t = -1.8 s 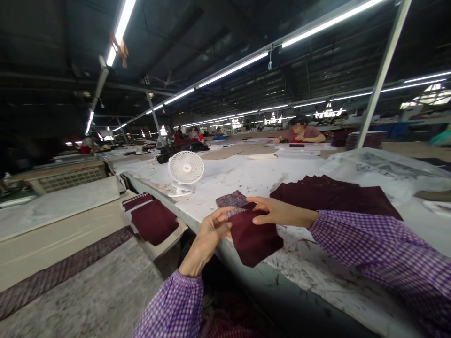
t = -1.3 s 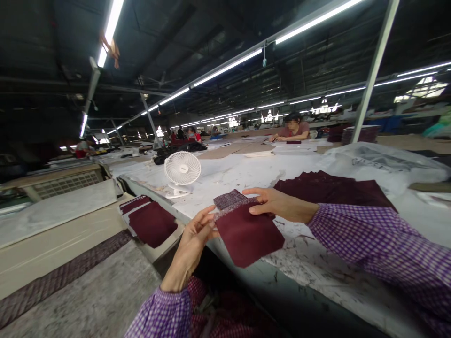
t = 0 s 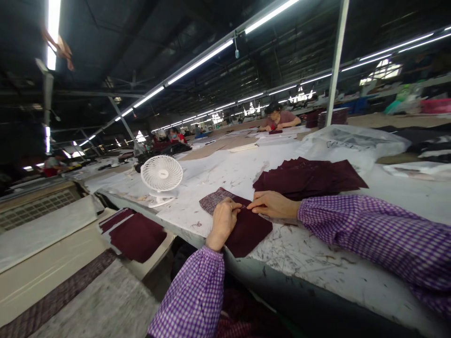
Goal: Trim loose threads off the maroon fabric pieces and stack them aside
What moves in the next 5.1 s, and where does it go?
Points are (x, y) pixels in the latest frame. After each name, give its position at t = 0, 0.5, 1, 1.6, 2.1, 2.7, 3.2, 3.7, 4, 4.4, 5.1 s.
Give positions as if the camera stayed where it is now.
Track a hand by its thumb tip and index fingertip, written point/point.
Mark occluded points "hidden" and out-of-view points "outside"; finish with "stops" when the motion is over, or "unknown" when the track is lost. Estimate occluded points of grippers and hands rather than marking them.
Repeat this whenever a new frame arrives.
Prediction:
maroon fabric piece: (247, 231) (248, 231) (247, 233) (244, 232) (241, 235) (240, 235) (239, 236) (239, 237) (240, 236) stops
left hand: (238, 209)/(244, 207) (239, 209)/(245, 212) (237, 211)/(243, 210) (226, 217)/(230, 222) (214, 223)/(219, 225) (213, 226)/(214, 229) (202, 227)/(210, 225) (209, 231)/(214, 221) (213, 236)/(219, 225) stops

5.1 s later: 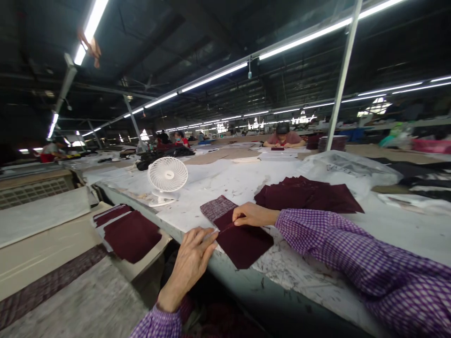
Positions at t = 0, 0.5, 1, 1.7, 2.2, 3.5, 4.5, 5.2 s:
maroon fabric piece: (244, 243) (277, 193) (284, 196) stops
maroon fabric piece: (225, 220) (225, 220) (225, 220) (231, 224) (237, 218) (233, 248) (243, 242) (244, 243)
left hand: (213, 245)/(219, 232) (213, 244)/(217, 229) (237, 230)/(238, 233) (218, 222)/(217, 225) (228, 230)/(227, 231) (219, 217)/(217, 210) (236, 219)/(241, 222) (236, 219)/(241, 221)
right hand: (237, 224)/(234, 222) (275, 179)/(275, 182) (286, 183)/(285, 181) (234, 216)/(238, 220) (240, 198)/(242, 203) (238, 228)/(227, 208) (248, 215)/(245, 217) (243, 217)/(237, 218)

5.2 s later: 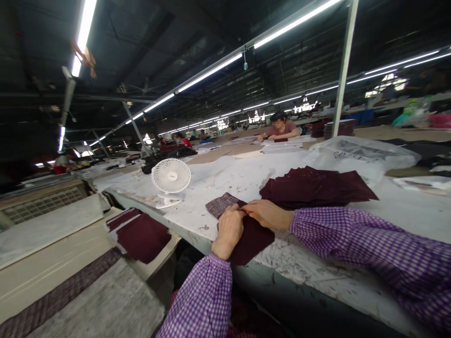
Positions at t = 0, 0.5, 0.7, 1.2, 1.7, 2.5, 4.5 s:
left hand: (243, 216)/(247, 217) (227, 222)/(232, 225) (226, 222)/(231, 225) (222, 225)/(228, 227) (214, 228)/(218, 228) (213, 230)/(217, 232) (237, 230)/(231, 224)
right hand: (249, 212)/(243, 214) (253, 215)/(243, 216) (256, 217)/(242, 218) (246, 220)/(228, 223) (245, 220)/(226, 224) (244, 219)/(222, 225) unknown

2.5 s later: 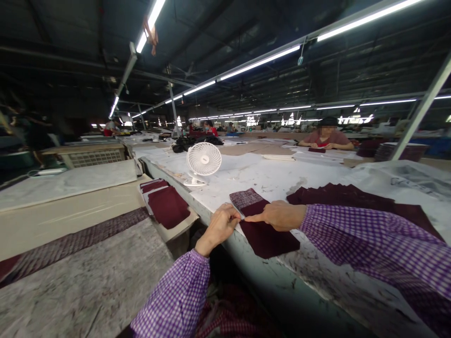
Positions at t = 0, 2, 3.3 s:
maroon fabric piece: (269, 238) hidden (330, 203)
left hand: (238, 219)/(241, 222) (263, 227)/(256, 220) (229, 193)/(234, 196)

